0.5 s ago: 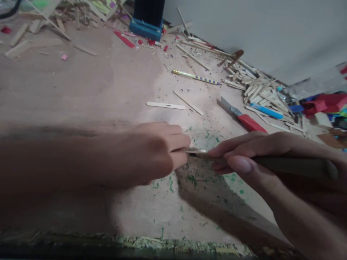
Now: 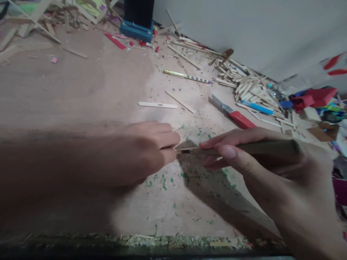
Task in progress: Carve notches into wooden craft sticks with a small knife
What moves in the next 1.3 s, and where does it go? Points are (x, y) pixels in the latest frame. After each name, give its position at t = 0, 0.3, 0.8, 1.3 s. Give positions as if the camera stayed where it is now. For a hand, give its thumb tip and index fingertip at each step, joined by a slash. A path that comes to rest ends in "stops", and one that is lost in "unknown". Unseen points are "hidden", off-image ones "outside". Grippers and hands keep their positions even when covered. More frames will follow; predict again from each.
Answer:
small carving knife with olive handle: (244, 149) (237, 143) (222, 140) (227, 141)
left hand: (155, 149)/(158, 166) (170, 148)/(159, 165) (158, 151)/(154, 165) (165, 150)/(156, 162)
right hand: (212, 142)/(213, 150) (216, 136)/(216, 142) (219, 131)/(219, 138) (221, 133)/(223, 140)

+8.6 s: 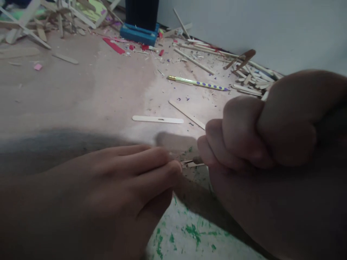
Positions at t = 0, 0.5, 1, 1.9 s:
left hand: (170, 184)/(150, 210) (163, 185)/(153, 203) unknown

